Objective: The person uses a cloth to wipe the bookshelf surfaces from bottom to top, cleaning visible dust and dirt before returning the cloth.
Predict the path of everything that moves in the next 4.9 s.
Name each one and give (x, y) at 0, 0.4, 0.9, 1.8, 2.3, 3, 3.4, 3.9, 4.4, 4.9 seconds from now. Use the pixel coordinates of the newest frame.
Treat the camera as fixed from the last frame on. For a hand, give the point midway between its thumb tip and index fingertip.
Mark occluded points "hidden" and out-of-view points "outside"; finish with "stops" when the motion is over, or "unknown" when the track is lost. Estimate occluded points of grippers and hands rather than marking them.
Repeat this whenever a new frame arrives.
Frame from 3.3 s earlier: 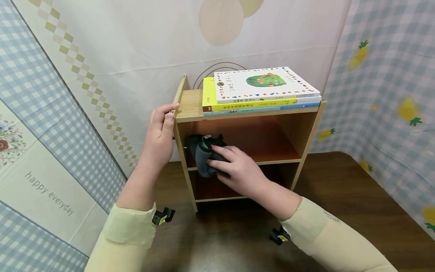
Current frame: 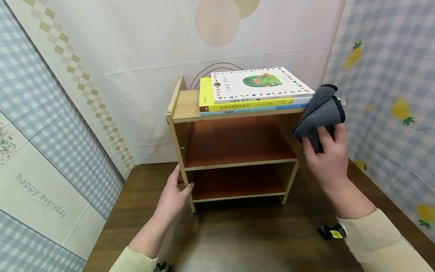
gray-blue cleaning cloth with black trim: (320, 116) (313, 136) (308, 151) (312, 141) (319, 122) (314, 118) (311, 119) (300, 121) (277, 123) (248, 124)
right hand: (309, 130) (303, 147) (298, 159) (301, 147) (305, 130) (291, 128) (286, 130) (273, 134) (253, 137) (226, 141)

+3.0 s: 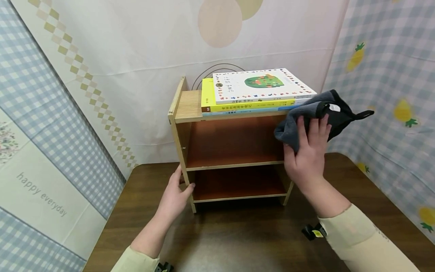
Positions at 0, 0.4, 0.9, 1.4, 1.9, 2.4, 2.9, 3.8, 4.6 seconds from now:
gray-blue cleaning cloth with black trim: (315, 119) (313, 120) (302, 122) (279, 124) (249, 125) (221, 126) (197, 128) (196, 145) (206, 160)
right hand: (293, 129) (287, 131) (275, 135) (255, 138) (228, 141) (202, 145) (182, 147) (183, 163) (194, 180)

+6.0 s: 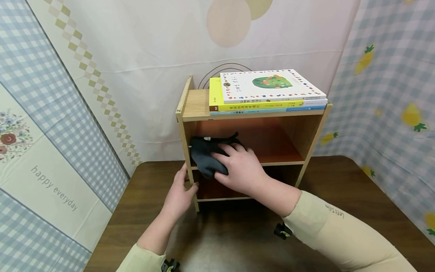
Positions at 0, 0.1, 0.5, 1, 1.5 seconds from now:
right hand: (215, 163) (215, 164) (215, 164) (222, 158) (224, 155)

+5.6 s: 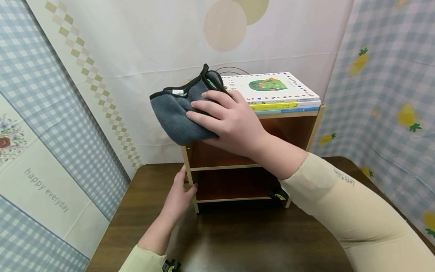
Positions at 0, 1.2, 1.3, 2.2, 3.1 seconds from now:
gray-blue cleaning cloth with black trim: (190, 110) (243, 181) (247, 185) (272, 217) (280, 225)
right hand: (195, 123) (246, 195) (251, 199) (278, 228) (283, 234)

